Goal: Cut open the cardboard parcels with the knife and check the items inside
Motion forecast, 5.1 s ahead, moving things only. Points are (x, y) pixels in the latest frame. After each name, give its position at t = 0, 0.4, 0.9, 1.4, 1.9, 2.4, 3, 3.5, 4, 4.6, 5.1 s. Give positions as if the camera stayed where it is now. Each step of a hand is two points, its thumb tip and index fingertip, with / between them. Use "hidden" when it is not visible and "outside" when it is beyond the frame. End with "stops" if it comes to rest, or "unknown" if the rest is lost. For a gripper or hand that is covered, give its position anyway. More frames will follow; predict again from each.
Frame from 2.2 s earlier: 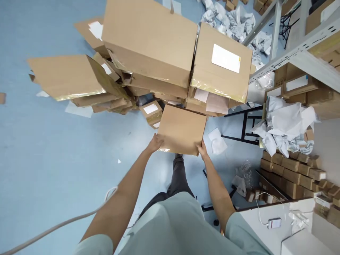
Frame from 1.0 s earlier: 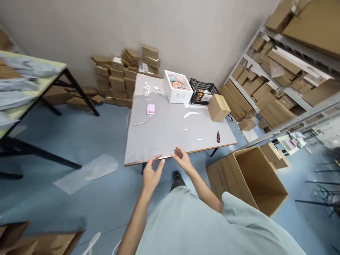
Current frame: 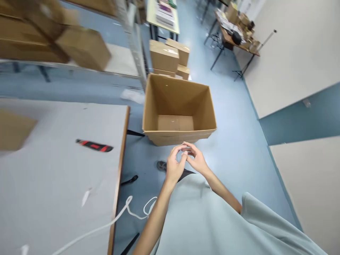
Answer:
tall taped cardboard parcel: (179, 52) (179, 52) (179, 52) (179, 52) (179, 52) (179, 52) (179, 52) (168, 49) (172, 40) (204, 48) (234, 73)
left hand: (185, 152)/(186, 147) (227, 144)/(228, 142) (265, 122)/(265, 123) (258, 88)/(258, 89) (246, 59)/(244, 61) (223, 41)/(221, 43) (186, 39)/(183, 41) (172, 45)/(168, 51) (180, 39)/(175, 45) (213, 45)/(208, 49) (249, 71)/(240, 77)
right hand: (182, 154)/(181, 143) (226, 144)/(223, 137) (263, 123)/(260, 120) (256, 89)/(253, 87) (244, 62)/(241, 61) (222, 45)/(218, 44) (187, 40)/(185, 38) (174, 45)/(174, 43) (179, 32)/(178, 36) (208, 36)/(200, 40) (236, 57)/(232, 67)

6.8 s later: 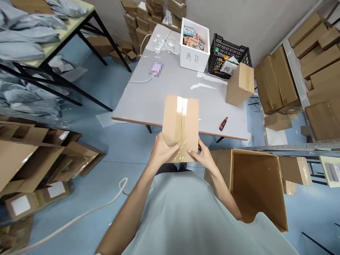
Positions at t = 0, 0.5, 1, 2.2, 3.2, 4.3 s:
tall taped cardboard parcel: (181, 127) (180, 97) (180, 90) hidden hidden hidden
wide taped cardboard parcel: (295, 170) (295, 170) (295, 170) (295, 170) (295, 170) (294, 160)
right hand: (187, 151)/(193, 135) (182, 103)/(188, 104) (183, 108)/(191, 107) outside outside (308, 169)/(302, 166)

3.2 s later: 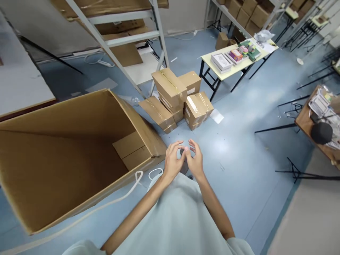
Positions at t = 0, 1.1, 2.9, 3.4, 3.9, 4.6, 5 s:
wide taped cardboard parcel: (169, 86) (163, 80) hidden hidden hidden outside hidden
left hand: (185, 149)/(186, 148) (168, 87)/(161, 91) unknown
right hand: (186, 147)/(188, 140) (175, 81)/(179, 84) unknown

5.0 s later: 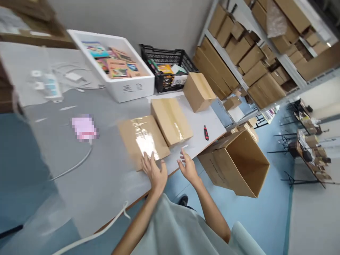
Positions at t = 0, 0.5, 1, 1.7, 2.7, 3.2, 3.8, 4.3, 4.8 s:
wide taped cardboard parcel: (143, 140) hidden hidden hidden hidden hidden hidden hidden (111, 126)
long taped cardboard parcel: (248, 120) (248, 120) (248, 120) (248, 120) (248, 120) (248, 120) (249, 116) (280, 120) (299, 165)
left hand: (163, 161)/(154, 153) (258, 195)/(258, 197) (295, 218)/(294, 221) (296, 179)/(297, 180) (274, 134)/(272, 134) (254, 126)/(250, 125) (251, 121)/(246, 120) (282, 131)/(278, 127) (315, 172)/(322, 174)
right hand: (179, 161)/(181, 148) (265, 205)/(260, 200) (298, 219)/(292, 215) (299, 179)/(293, 178) (278, 135)/(275, 134) (255, 118)/(254, 119) (254, 114)/(252, 114) (288, 118)/(284, 117) (295, 146)/(285, 143)

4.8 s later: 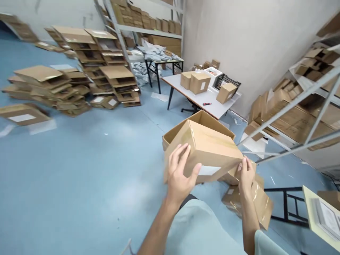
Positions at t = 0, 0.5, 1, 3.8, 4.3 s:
long taped cardboard parcel: (205, 151) (160, 112) (168, 91) (210, 79) (210, 79)
left hand: (198, 162)/(192, 145) (138, 106)/(134, 100) (153, 87)/(155, 86) unknown
right hand: (244, 159)/(243, 156) (191, 113)/(195, 116) (182, 102)/(192, 110) (218, 88)/(223, 91) (221, 90)/(225, 97)

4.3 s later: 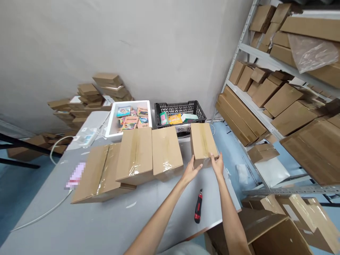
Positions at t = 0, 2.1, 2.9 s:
narrow cardboard parcel with white label: (203, 143) (136, 230) (136, 240)
left hand: (203, 164)/(195, 154) outside unknown
right hand: (211, 154)/(220, 153) (165, 244)/(171, 229) (172, 254)/(175, 239)

